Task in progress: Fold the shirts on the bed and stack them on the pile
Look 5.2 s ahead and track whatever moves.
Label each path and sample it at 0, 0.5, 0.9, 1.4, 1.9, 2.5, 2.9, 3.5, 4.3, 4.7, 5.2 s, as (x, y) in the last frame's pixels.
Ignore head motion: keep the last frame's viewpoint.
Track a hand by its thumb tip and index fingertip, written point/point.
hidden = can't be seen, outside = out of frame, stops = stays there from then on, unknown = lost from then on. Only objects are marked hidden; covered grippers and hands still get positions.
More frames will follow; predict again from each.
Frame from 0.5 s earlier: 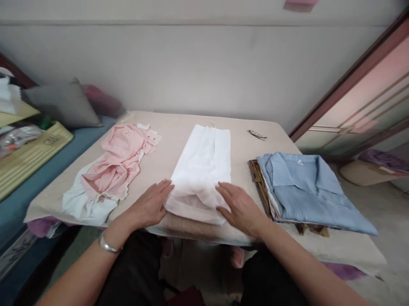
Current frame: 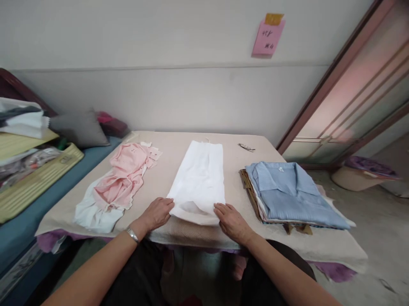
white shirt: (199, 181) (205, 218) (203, 184) stops
left hand: (168, 212)/(175, 209) (164, 245)/(166, 249) (178, 160)/(186, 166) (188, 169)/(187, 165) (188, 171)/(186, 168) (184, 174)/(182, 168) (181, 183)/(176, 181) (178, 195)/(178, 186) (199, 195)/(199, 184) (196, 187)/(195, 179) (197, 183)/(193, 174)
right hand: (223, 219)/(213, 211) (254, 247)/(247, 248) (224, 165)/(223, 171) (221, 175)/(220, 173) (222, 177)/(221, 175) (222, 174)/(223, 174) (232, 188)/(234, 190) (227, 201)/(227, 194) (204, 196)/(212, 183) (206, 190)/(216, 184) (206, 183)/(216, 174)

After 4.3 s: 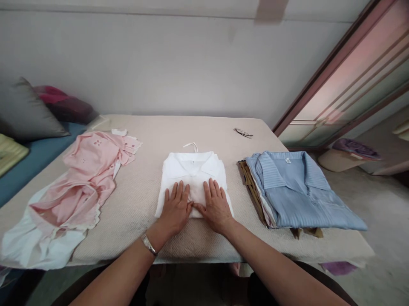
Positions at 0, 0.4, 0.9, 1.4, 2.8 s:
white shirt: (194, 184) (192, 183) (193, 184) (192, 183) (207, 197)
left hand: (190, 200)/(189, 184) (186, 190)/(183, 179) (187, 183)/(181, 171) (182, 170)/(179, 160) (191, 193)/(186, 184)
right hand: (195, 201)/(205, 182) (199, 193)/(210, 182) (198, 182)/(210, 169) (197, 181)/(209, 168) (244, 188)/(238, 181)

